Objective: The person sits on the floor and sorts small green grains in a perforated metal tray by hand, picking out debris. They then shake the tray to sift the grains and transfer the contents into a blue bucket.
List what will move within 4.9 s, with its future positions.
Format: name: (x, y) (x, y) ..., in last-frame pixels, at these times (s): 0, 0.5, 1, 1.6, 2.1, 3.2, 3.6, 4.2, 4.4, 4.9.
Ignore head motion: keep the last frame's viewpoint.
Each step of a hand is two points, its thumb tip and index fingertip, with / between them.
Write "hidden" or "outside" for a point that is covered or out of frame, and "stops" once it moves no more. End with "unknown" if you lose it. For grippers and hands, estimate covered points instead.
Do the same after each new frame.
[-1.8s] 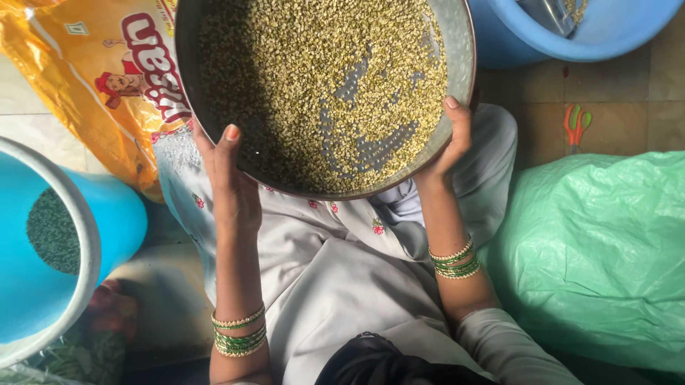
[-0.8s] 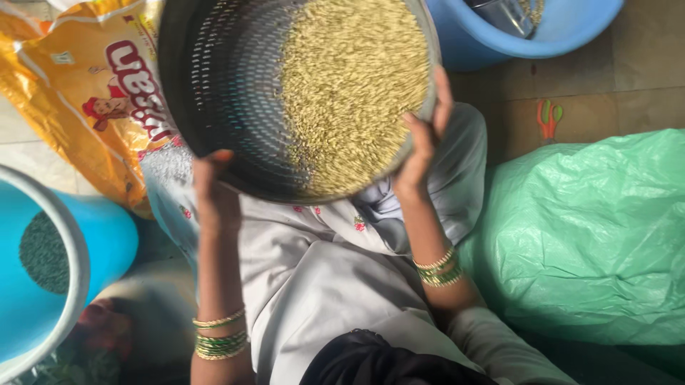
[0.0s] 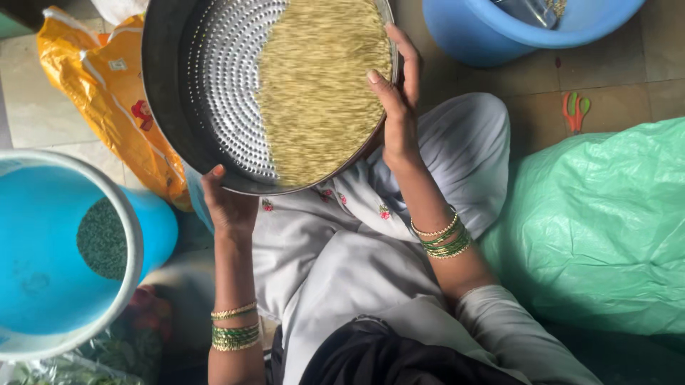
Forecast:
round perforated metal sieve with green grains: (270, 70) (355, 79) (398, 78) (379, 75) (320, 73) (310, 68) (393, 64) (385, 58) (352, 56) (390, 65)
left hand: (224, 168)/(237, 146) (294, 146)/(266, 122) (340, 142)/(285, 112) (317, 138)/(269, 115) (244, 134)/(250, 112) (225, 128)/(240, 111) (321, 115)/(286, 95) (318, 116)/(279, 95) (263, 123)/(257, 108) (300, 125)/(279, 104)
right hand: (384, 86)/(402, 41) (456, 99)/(479, 55) (486, 116)/(510, 72) (471, 109)/(496, 68) (432, 84)/(449, 50) (419, 94)/(440, 59) (476, 121)/(500, 91) (474, 122)/(490, 91) (447, 106)/(465, 74) (474, 122)/(494, 95)

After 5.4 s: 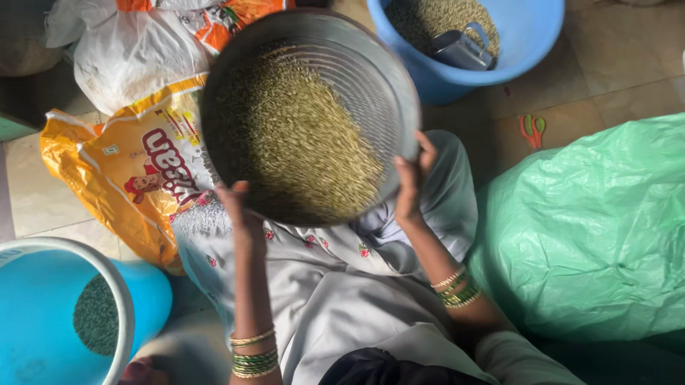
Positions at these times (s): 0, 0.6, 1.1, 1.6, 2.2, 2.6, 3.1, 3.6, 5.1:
round perforated metal sieve with green grains: (310, 118) (286, 115) (253, 119) (298, 119) (313, 115) (308, 113) (269, 114) (251, 119) (313, 130)
left hand: (231, 191)/(230, 173) (210, 190)/(217, 173) (187, 194)/(204, 173) (221, 186)/(233, 173) (230, 188)/(242, 174) (237, 187)/(235, 170) (201, 190)/(219, 171) (189, 196)/(206, 176) (245, 190)/(245, 175)
right hand: (400, 159)/(414, 131) (380, 150)/(393, 121) (353, 133)/(365, 103) (391, 141)/(404, 111) (402, 147)/(416, 119) (399, 151)/(411, 123) (365, 139)/(377, 110) (349, 133)/(359, 102) (405, 147)/(419, 115)

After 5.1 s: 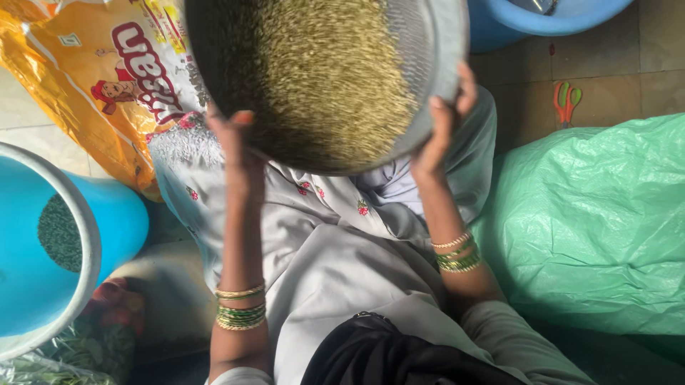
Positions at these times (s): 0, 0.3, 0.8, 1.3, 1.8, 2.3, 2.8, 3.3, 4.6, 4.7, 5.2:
round perforated metal sieve with green grains: (326, 59) (301, 67) (309, 73) (314, 93) (325, 70) (327, 75) (334, 88) (339, 104) (331, 96) (334, 96) (334, 90)
left hand: (234, 122)/(236, 103) (200, 107)/(223, 86) (218, 117)/(200, 100) (211, 127)/(197, 110) (288, 135)/(234, 114) (277, 134)/(231, 120) (261, 153)/(226, 126) (260, 186)/(243, 153) (270, 171)/(234, 135) stops
right hand: (437, 100)/(461, 61) (419, 97)/(442, 64) (423, 98)/(448, 61) (443, 97)/(447, 62) (419, 116)/(440, 88) (422, 126)/(452, 96) (447, 108)/(461, 70) (445, 131)/(455, 92) (351, 99)/(355, 66) (304, 124)/(286, 93) (258, 78)/(269, 66)

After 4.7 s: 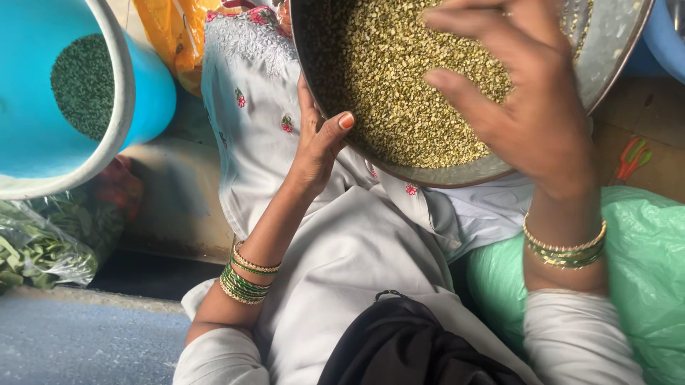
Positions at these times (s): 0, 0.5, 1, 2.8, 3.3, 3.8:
round perforated metal sieve with green grains: (455, 62) (459, 55) (460, 56) (458, 51) (432, 49) (428, 41)
left hand: (351, 117)/(314, 55) (350, 118)/(311, 56) (353, 120)/(314, 57) (356, 117)/(312, 57) (345, 124)/(308, 70) (347, 115)/(309, 64)
right hand: (440, 84)/(442, 36) (378, 3)/outside (394, 7)/(382, 1) (376, 11)/(372, 5) outside outside

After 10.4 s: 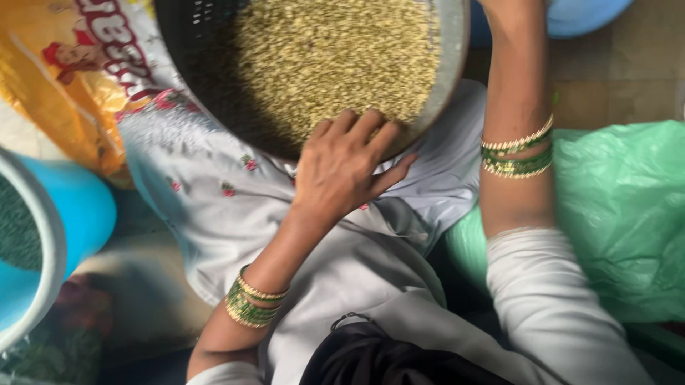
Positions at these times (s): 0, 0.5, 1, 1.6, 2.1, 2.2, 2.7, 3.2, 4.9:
round perforated metal sieve with green grains: (312, 53) (305, 63) (308, 76) (326, 131) (340, 138) (335, 140) (297, 144) (297, 143) (307, 138)
left hand: (402, 158)/(389, 136) (383, 159)/(382, 155) (381, 166)/(395, 151) (379, 204)/(385, 194) (383, 205)/(402, 188) (386, 208)/(410, 196) (378, 215)/(381, 222) (379, 212)/(377, 225) (373, 207)/(384, 204)

